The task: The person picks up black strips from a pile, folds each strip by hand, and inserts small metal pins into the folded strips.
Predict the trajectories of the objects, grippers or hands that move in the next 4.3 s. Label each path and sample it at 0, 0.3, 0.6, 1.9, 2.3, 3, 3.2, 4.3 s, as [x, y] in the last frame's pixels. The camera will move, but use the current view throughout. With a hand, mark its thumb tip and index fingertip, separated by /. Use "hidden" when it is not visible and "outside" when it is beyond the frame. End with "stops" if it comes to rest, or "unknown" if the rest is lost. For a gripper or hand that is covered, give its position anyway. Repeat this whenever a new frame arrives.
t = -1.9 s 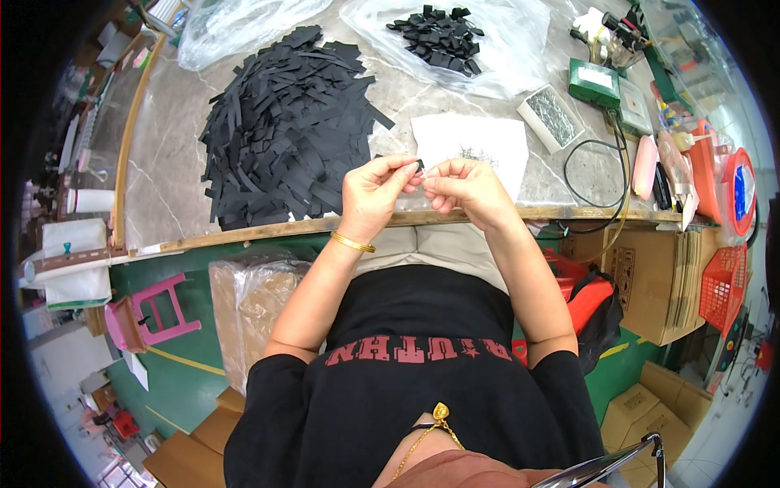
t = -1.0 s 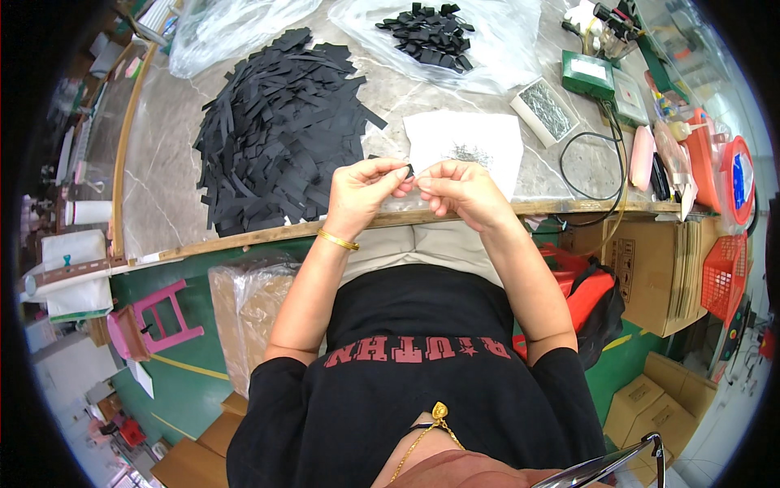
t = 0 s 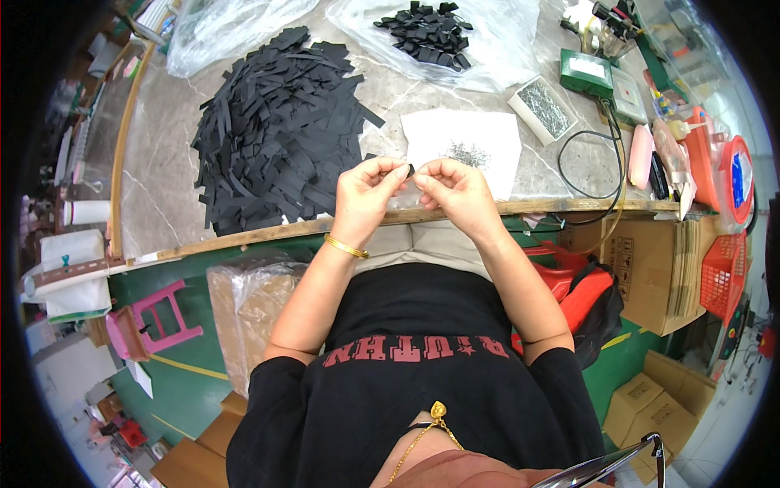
left hand: [405, 170]/[407, 166] [404, 168]/[407, 166] [407, 169]/[411, 167] [406, 169]/[412, 162] [414, 170]/[419, 165] [432, 38]/[408, 17] [375, 75]/[364, 60] [372, 113]/[376, 105]
right hand: [420, 177]/[416, 177] [420, 177]/[416, 175] [422, 176]/[417, 175] [425, 176]/[425, 178] [428, 175]/[426, 181] [445, 136]/[447, 135] [444, 141]/[448, 142] [440, 145]/[441, 146]

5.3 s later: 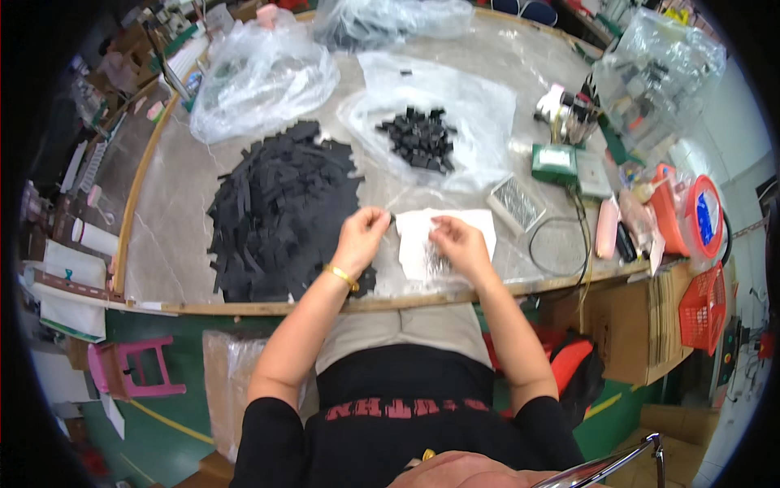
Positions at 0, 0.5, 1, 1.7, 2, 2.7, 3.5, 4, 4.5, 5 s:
black fabric strip: [391, 217] [412, 248] [418, 250] [416, 254] [414, 235] [410, 238] [402, 245] [403, 235] stops
small metal pin: hidden [435, 219] [430, 222] [431, 232] [427, 241] hidden hidden hidden hidden hidden
left hand: [388, 215]/[389, 216] [415, 237]/[417, 235] [416, 240]/[421, 236] [414, 243]/[418, 240] [414, 230]/[413, 229] [410, 229]/[409, 228] [397, 228]/[399, 228] [401, 231]/[404, 230] [400, 244]/[408, 236] [398, 241]/[405, 235]
right hand: [434, 231]/[433, 221] [440, 220]/[438, 216] [436, 226]/[438, 208] [437, 231]/[436, 226] [433, 242]/[433, 239] [424, 244]/[425, 239] [428, 238]/[427, 234] [413, 266]/[408, 259] [413, 248]/[411, 244] [411, 246]/[410, 243]

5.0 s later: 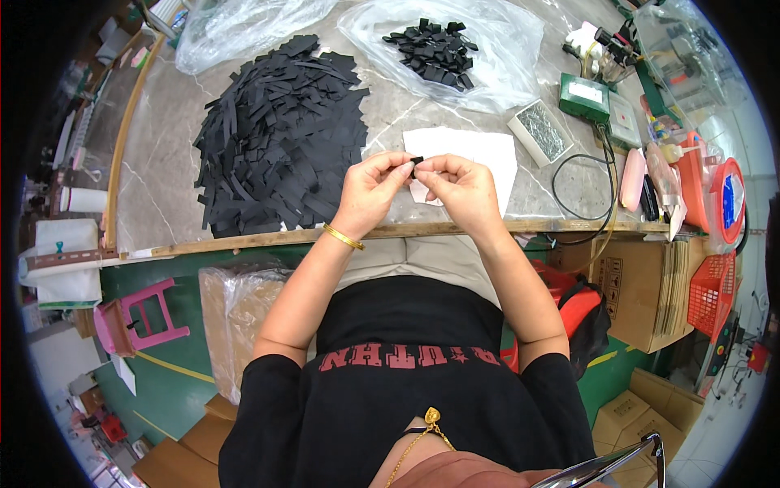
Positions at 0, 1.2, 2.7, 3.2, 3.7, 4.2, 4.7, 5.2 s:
black fabric strip: [416, 165] [406, 161] [408, 172] [408, 176] [410, 172] [409, 178] [412, 180] [406, 174]
small metal pin: hidden [418, 161] [412, 179] stops
left hand: [407, 167]/[415, 161] [401, 165]/[405, 156] [401, 176]/[406, 166] [402, 177]/[407, 169] [404, 175]/[407, 169] [401, 174]/[407, 176] [403, 176]/[408, 179] [400, 172]/[403, 169]

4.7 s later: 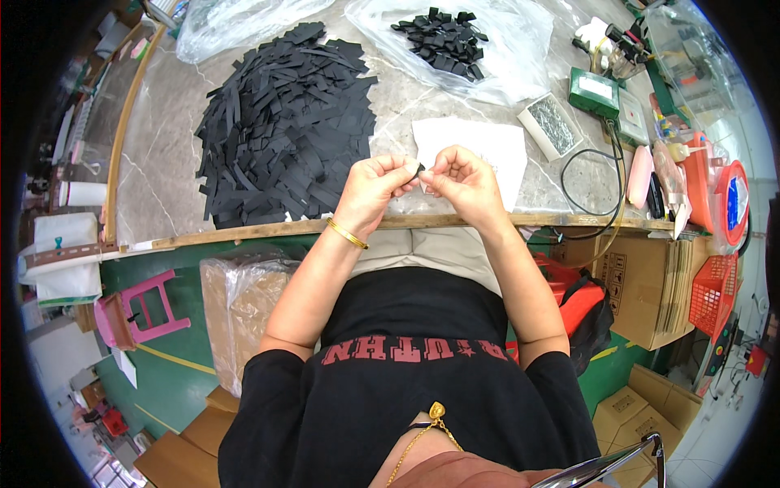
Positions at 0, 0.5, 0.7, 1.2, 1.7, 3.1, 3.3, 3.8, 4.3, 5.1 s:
folded black strip with pin: hidden hidden hidden hidden hidden outside outside outside [474, 24] hidden
clear plastic bag with folded black strips: [450, 44] [450, 44] [450, 44] [450, 44] [450, 44] [450, 44] [450, 44] [450, 44] [451, 38] [432, 51]
left hand: [412, 164]/[417, 167] [409, 160]/[412, 156] [412, 166]/[417, 156] [416, 168]/[419, 160] [417, 169]/[428, 164] [467, 42]/[443, 35] [456, 96]/[449, 62] [429, 103]/[435, 91] [420, 96]/[425, 92] [413, 130]/[420, 109]
right hand: [426, 176]/[436, 172] [429, 171]/[428, 165] [431, 168]/[428, 168] [429, 171]/[427, 172] [438, 173]/[431, 163] outside outside outside [478, 42]/[477, 33] [485, 117]/[478, 110]

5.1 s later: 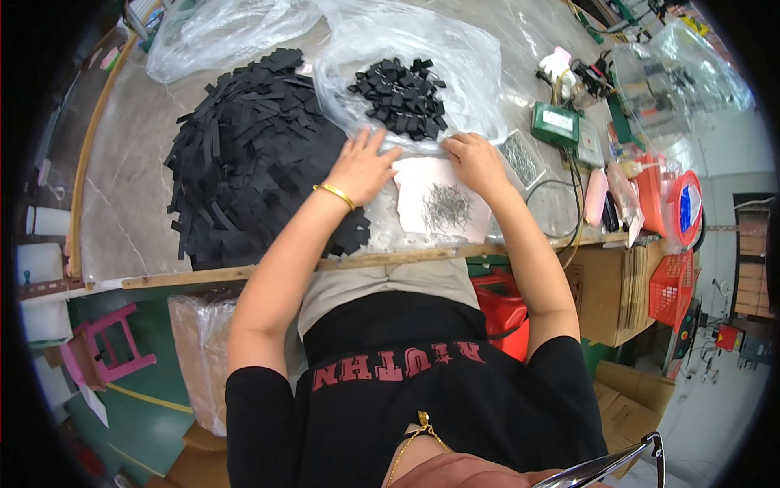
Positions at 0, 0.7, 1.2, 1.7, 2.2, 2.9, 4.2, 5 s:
left hand: [390, 168]/[397, 147] [401, 238]/[400, 213] [375, 220]/[375, 202] [370, 221]/[369, 210] [375, 213]/[374, 201] [403, 194]/[402, 198] [412, 193]/[420, 198] [323, 144]/[321, 141]
right hand: [457, 154]/[450, 148] [477, 220]/[481, 215] [445, 200]/[444, 197] [415, 200]/[414, 199] [413, 202]/[411, 196] [427, 198]/[425, 190] [423, 189]/[421, 185] [424, 200]/[424, 196]

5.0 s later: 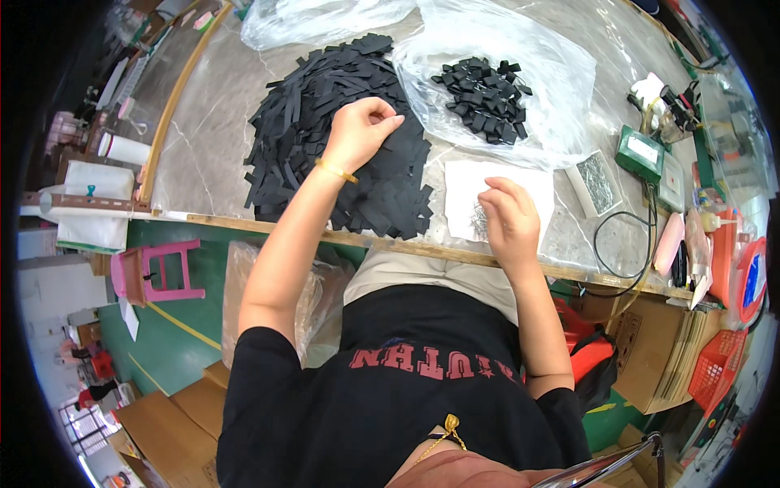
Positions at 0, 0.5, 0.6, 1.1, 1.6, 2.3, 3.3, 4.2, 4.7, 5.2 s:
black fabric strip: hidden [465, 180] [468, 181] [467, 182] [465, 196] [459, 178] [460, 188] [461, 196] [459, 202] [456, 204]
small metal pin: hidden hidden hidden hidden hidden [475, 183] [463, 195] [465, 201] [463, 206] [461, 207]
left hand: [396, 127]/[394, 123] [460, 173]/[464, 170] [460, 176]/[464, 172] [457, 187]/[460, 177] [459, 191]/[463, 184] [455, 178]/[457, 172] [455, 187]/[457, 182] [457, 190]/[460, 189] [456, 195]/[460, 194] [451, 197]/[456, 195]
right hand: [486, 199]/[486, 195] [466, 212]/[465, 204] [467, 204]/[468, 199] [468, 201]/[468, 199] [481, 188]/[483, 185] [481, 188]/[480, 185] [471, 196]/[477, 190] [472, 202]/[481, 202] stops

